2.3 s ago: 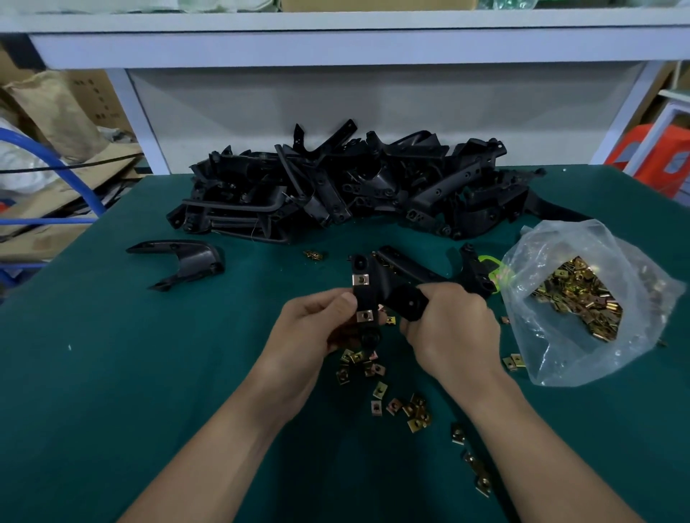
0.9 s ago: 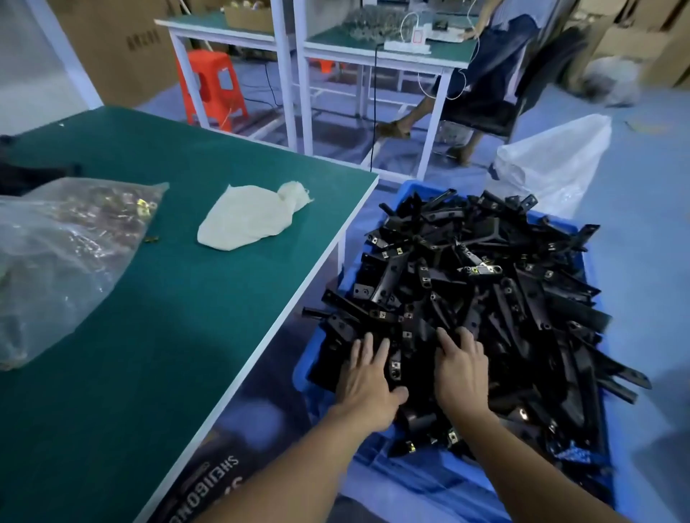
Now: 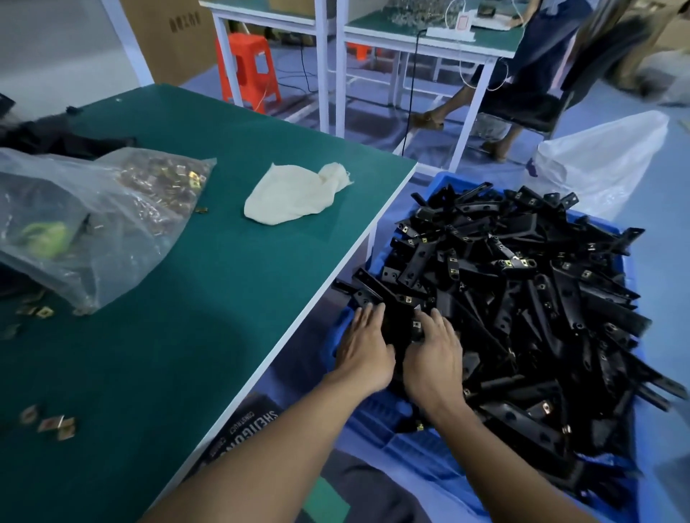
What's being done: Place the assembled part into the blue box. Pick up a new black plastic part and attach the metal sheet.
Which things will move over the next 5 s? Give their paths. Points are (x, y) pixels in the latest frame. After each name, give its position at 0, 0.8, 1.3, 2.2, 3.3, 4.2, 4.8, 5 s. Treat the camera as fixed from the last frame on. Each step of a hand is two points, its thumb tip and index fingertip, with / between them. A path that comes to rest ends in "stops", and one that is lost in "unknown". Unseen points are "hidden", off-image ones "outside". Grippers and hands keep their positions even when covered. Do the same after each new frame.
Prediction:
black plastic bracket: hidden hidden (33, 257) outside outside outside outside outside
left hand: (386, 340)/(380, 299) outside outside outside outside outside outside outside
right hand: (418, 346)/(420, 311) outside outside outside outside outside outside outside

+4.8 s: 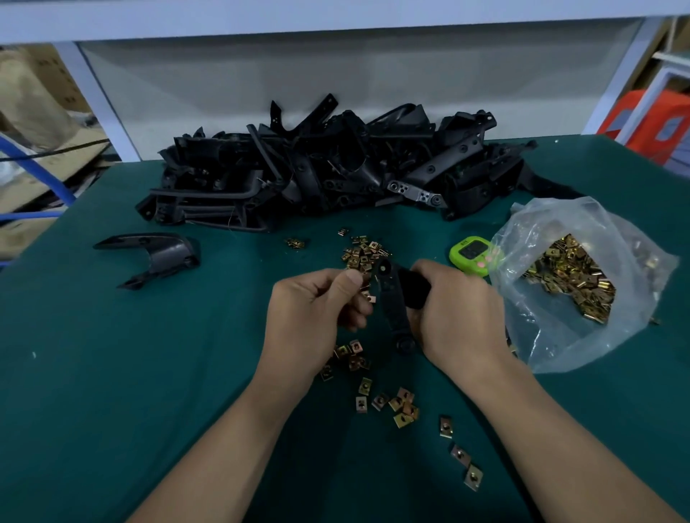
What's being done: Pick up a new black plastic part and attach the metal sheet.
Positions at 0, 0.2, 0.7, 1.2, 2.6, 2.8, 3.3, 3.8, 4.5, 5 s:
black plastic bracket: (403, 293) (394, 295) (395, 296) (392, 303) (423, 288) (438, 277) (430, 310) (420, 286) (426, 293) (411, 297)
small brass metal clip: (364, 278) (360, 276) (367, 291) (374, 297) (410, 258) (429, 245) (410, 283) (412, 275) (416, 263) (398, 272)
small brass metal clip: hidden hidden hidden hidden hidden hidden hidden hidden (384, 305) (371, 291)
left hand: (355, 272)/(371, 284) (364, 274)/(377, 301) (361, 272)/(387, 296) (375, 299)/(389, 308) (376, 323)/(379, 304) (368, 321)/(379, 313) (365, 320)/(384, 313) (385, 331)/(402, 314) (385, 319)/(390, 292) (368, 286)/(383, 300)
right hand: (412, 301)/(413, 291) (408, 303)/(407, 296) (420, 306)/(410, 297) (418, 310)/(411, 303) (419, 298)/(424, 306) (425, 290)/(428, 295) (418, 333)/(444, 327) (395, 324)/(410, 337) (412, 309)/(417, 316) (413, 312)/(404, 295)

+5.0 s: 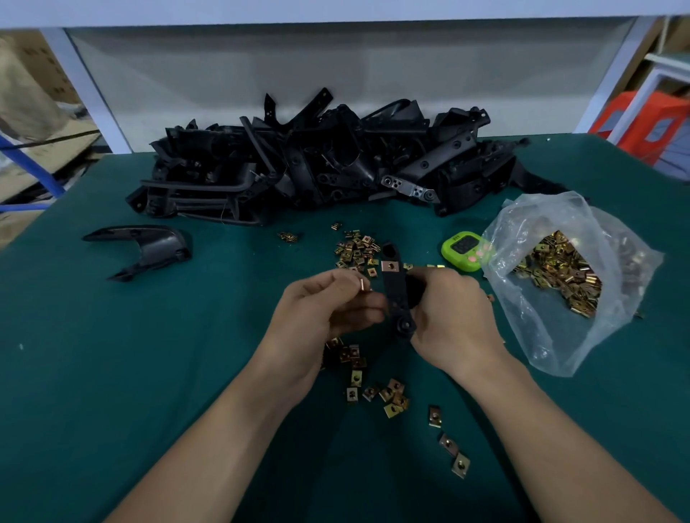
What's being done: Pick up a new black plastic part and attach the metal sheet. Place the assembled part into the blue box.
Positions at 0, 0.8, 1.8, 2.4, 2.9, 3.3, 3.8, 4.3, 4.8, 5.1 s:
black plastic bracket: (403, 291) (401, 288) (403, 289) (403, 291) (396, 300) (401, 293) (396, 290) (441, 276) outside outside
small brass metal clip: (390, 266) (388, 260) (390, 264) (390, 267) (377, 278) (387, 267) (377, 268) hidden hidden hidden
small brass metal clip: (363, 284) (368, 288) (385, 303) (384, 306) (389, 305) (393, 304) (388, 303) hidden hidden hidden
left hand: (360, 279)/(374, 292) (359, 286)/(375, 277) (371, 287)/(394, 311) (374, 286)/(397, 319) (381, 295)/(394, 332) (383, 295)/(401, 325) (378, 288)/(390, 325) (418, 229)/(430, 206) outside outside
right hand: (405, 306)/(396, 289) (403, 301)/(404, 295) (407, 304)/(399, 277) (409, 308)/(400, 273) (419, 308)/(415, 292) (412, 309)/(408, 291) (411, 307)/(409, 272) (409, 309)/(414, 254) outside outside

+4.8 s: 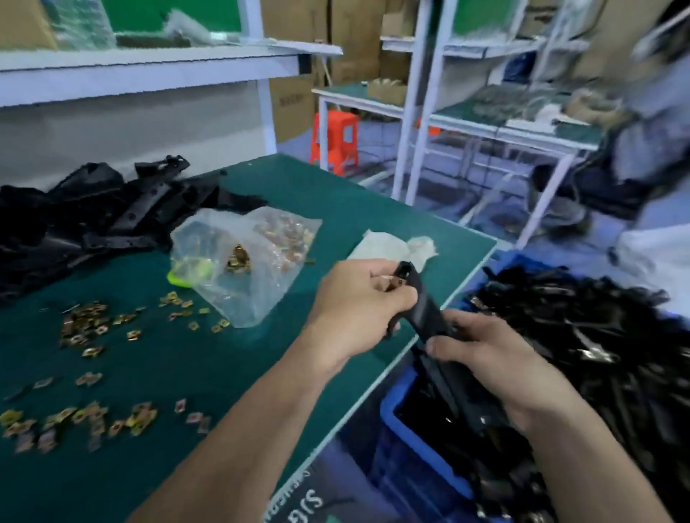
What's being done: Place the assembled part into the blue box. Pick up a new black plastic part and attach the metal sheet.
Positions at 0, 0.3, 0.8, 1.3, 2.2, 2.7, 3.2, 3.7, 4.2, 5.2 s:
black plastic bracket: (433, 327) (538, 391) (584, 399) hidden hidden hidden hidden hidden hidden hidden
black plastic bracket: (142, 205) (142, 205) (142, 205) (142, 205) (142, 205) (138, 216) (96, 227) (98, 346) (115, 337) (123, 318)
left hand: (410, 294)/(423, 283) (530, 358)/(518, 336) (558, 407)/(552, 375) (515, 336)/(527, 321) outside (97, 326)/(74, 308) (24, 326)/(31, 319) outside/(3, 355) (16, 358)/(23, 357) (48, 343)/(54, 329)
right hand: (421, 352)/(418, 340) (550, 442)/(542, 429) (583, 429)/(592, 423) (521, 347)/(517, 342) (103, 299)/(98, 264) (126, 272)/(113, 238) (76, 241)/(62, 223) (112, 322)/(88, 309) (131, 321)/(126, 310) (122, 327)/(135, 308)

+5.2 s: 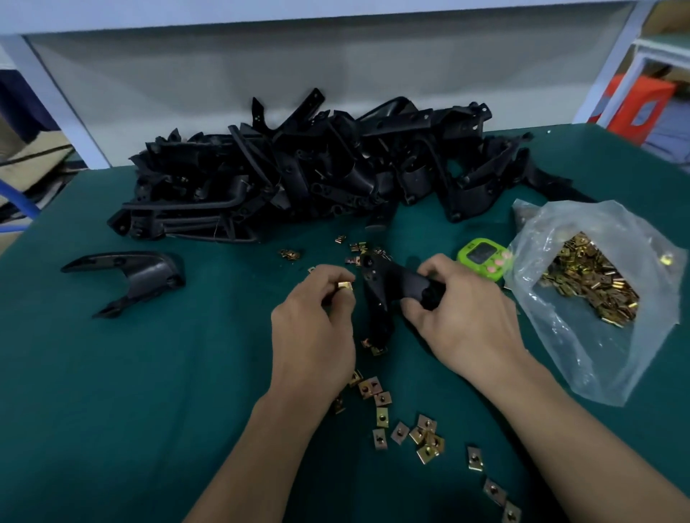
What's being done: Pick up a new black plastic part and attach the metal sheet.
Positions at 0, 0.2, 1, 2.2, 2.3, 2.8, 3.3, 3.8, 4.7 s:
black plastic bracket: (399, 285) (400, 286) (396, 300) (402, 292) (402, 295) (399, 300) (397, 301) (399, 305) (415, 285)
small brass metal clip: (345, 286) hidden hidden (360, 299) (361, 304) (358, 302) (358, 301) (365, 304) (387, 267)
left hand: (346, 289)/(360, 280) (370, 287)/(364, 292) (354, 296)/(361, 293) (358, 306)/(363, 287) (362, 309)/(366, 289) (354, 310)/(348, 270) (351, 307)/(346, 277) (361, 309)/(356, 291) (346, 318)/(358, 306)
right hand: (402, 298)/(421, 283) (401, 299)/(424, 290) (402, 313)/(417, 296) (409, 304)/(415, 291) (409, 306)/(414, 294) (404, 312)/(406, 294) (402, 316)/(406, 293) (410, 316)/(418, 309) (415, 300)/(430, 300)

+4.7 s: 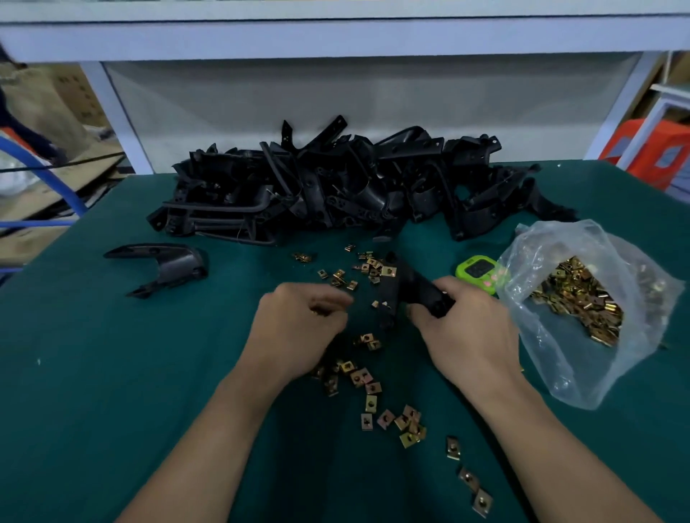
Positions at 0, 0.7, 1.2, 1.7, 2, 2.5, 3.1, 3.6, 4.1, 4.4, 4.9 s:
small brass metal clip: hidden hidden hidden hidden hidden hidden hidden hidden (351, 310) (376, 307) (372, 313)
left hand: (347, 313)/(358, 301) (351, 317)/(358, 310) (361, 316)/(369, 311) (347, 298)/(355, 293) (357, 305)/(359, 299) (310, 295)/(315, 282) (321, 297)/(319, 273) (338, 318)/(329, 315) (339, 302)/(349, 302) (383, 320)/(373, 314) (368, 320)/(379, 306)
right hand: (412, 303)/(426, 304) (414, 302)/(425, 305) (412, 302)/(422, 299) (411, 303)/(422, 300) (413, 303)/(424, 303) (412, 307)/(423, 304) (410, 308)/(421, 305) (411, 307)/(421, 303) (409, 308)/(421, 305) (408, 304)/(420, 300) (408, 302)/(418, 291)

